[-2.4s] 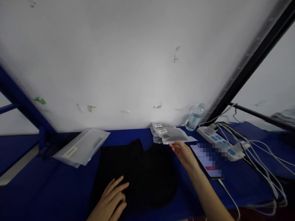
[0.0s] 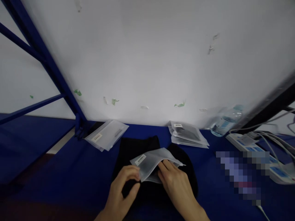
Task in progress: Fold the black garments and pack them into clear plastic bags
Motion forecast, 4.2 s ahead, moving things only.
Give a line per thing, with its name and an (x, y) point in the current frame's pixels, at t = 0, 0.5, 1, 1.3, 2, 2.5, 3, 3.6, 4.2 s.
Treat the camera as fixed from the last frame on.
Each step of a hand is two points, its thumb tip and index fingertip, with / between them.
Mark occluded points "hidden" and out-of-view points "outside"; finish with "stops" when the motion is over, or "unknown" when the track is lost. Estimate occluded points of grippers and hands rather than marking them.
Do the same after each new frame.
clear plastic bag with label: (154, 163) (147, 152) (108, 136) stops
black garment: (155, 165) (154, 177) (154, 175) (146, 172) (156, 173) (155, 174) (152, 177) (153, 178) (147, 179)
left hand: (136, 175)/(138, 177) (130, 145)/(134, 145) (94, 136)/(90, 132) (134, 168)/(134, 168) (143, 175)/(140, 172) (125, 151)/(126, 149) (123, 151)/(125, 150) outside (118, 157)/(123, 155)
right hand: (163, 167)/(157, 166) (162, 180)/(154, 171) (148, 195)/(149, 179) (149, 182)/(146, 173) (172, 179)/(176, 156) (189, 158)/(188, 156) (178, 153)/(178, 151) (201, 197)/(197, 198) (160, 155)/(162, 161)

